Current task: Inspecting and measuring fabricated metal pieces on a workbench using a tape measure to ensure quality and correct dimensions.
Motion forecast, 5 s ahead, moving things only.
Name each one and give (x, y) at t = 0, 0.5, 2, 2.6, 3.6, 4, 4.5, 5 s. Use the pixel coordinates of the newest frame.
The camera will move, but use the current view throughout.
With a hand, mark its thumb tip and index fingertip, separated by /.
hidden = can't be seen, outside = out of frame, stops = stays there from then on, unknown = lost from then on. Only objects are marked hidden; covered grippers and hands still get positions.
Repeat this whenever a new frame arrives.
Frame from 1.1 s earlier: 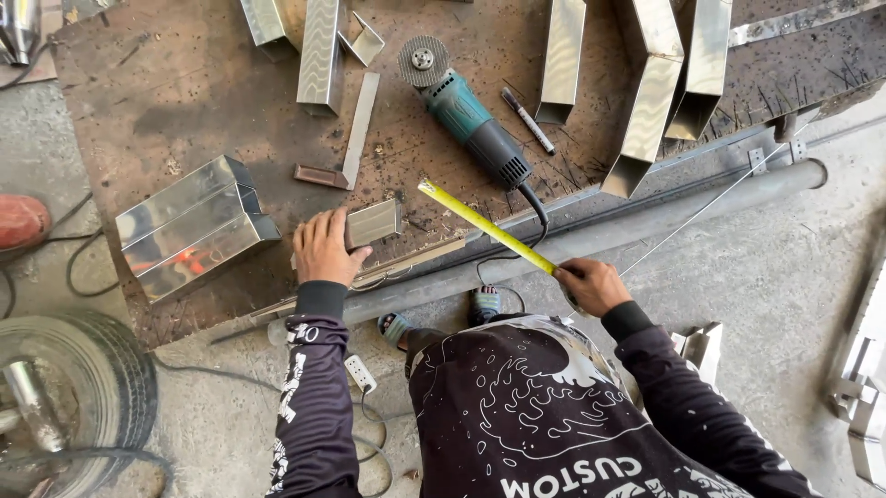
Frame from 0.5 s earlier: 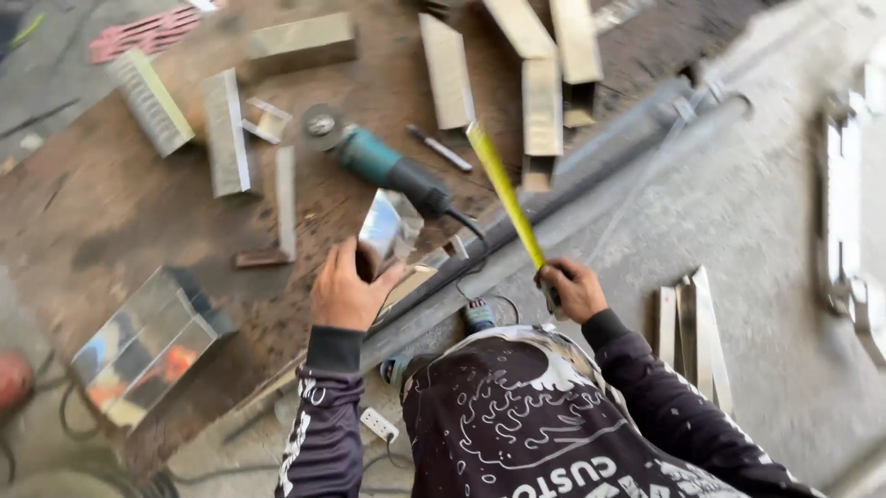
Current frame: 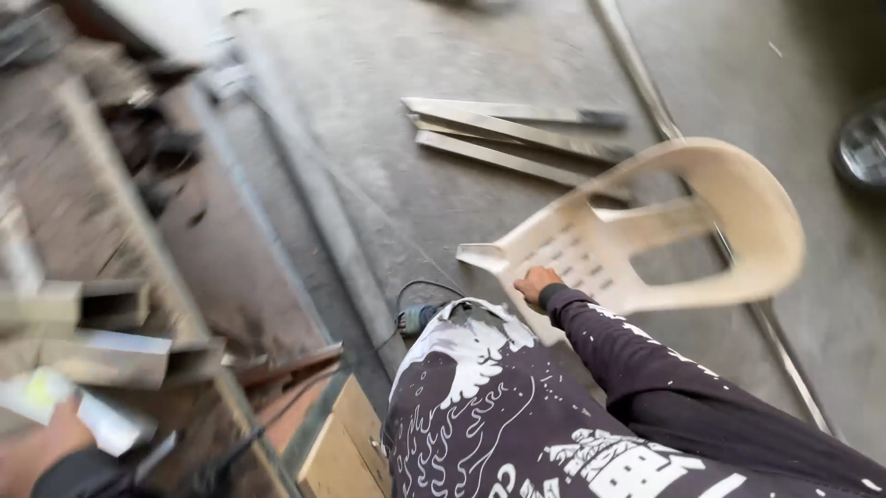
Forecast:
tape measure with yellow blade: hidden hidden (483, 466) outside (369, 373) hidden hidden hidden
short angle-cut steel tube: (80, 411) (19, 416) (29, 427) stops
left hand: (67, 430)/(10, 471) (81, 364)/outside unknown
right hand: (513, 288)/(528, 291) (537, 343)/(552, 359) (470, 475)/(471, 460) outside (353, 396)/(360, 374) (435, 270)/(432, 265) (393, 302)/(396, 300) (423, 276)/(407, 279)

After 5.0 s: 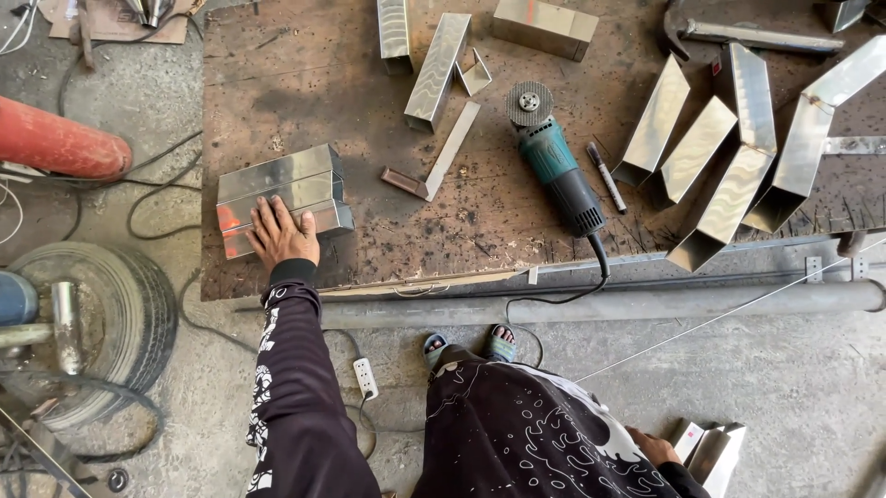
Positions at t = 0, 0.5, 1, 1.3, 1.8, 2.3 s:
right hand: (626, 449)/(621, 426) (624, 443)/(616, 423) (620, 447)/(614, 425) (621, 436)/(615, 422) (621, 427)/(615, 421) (620, 446)/(613, 424)

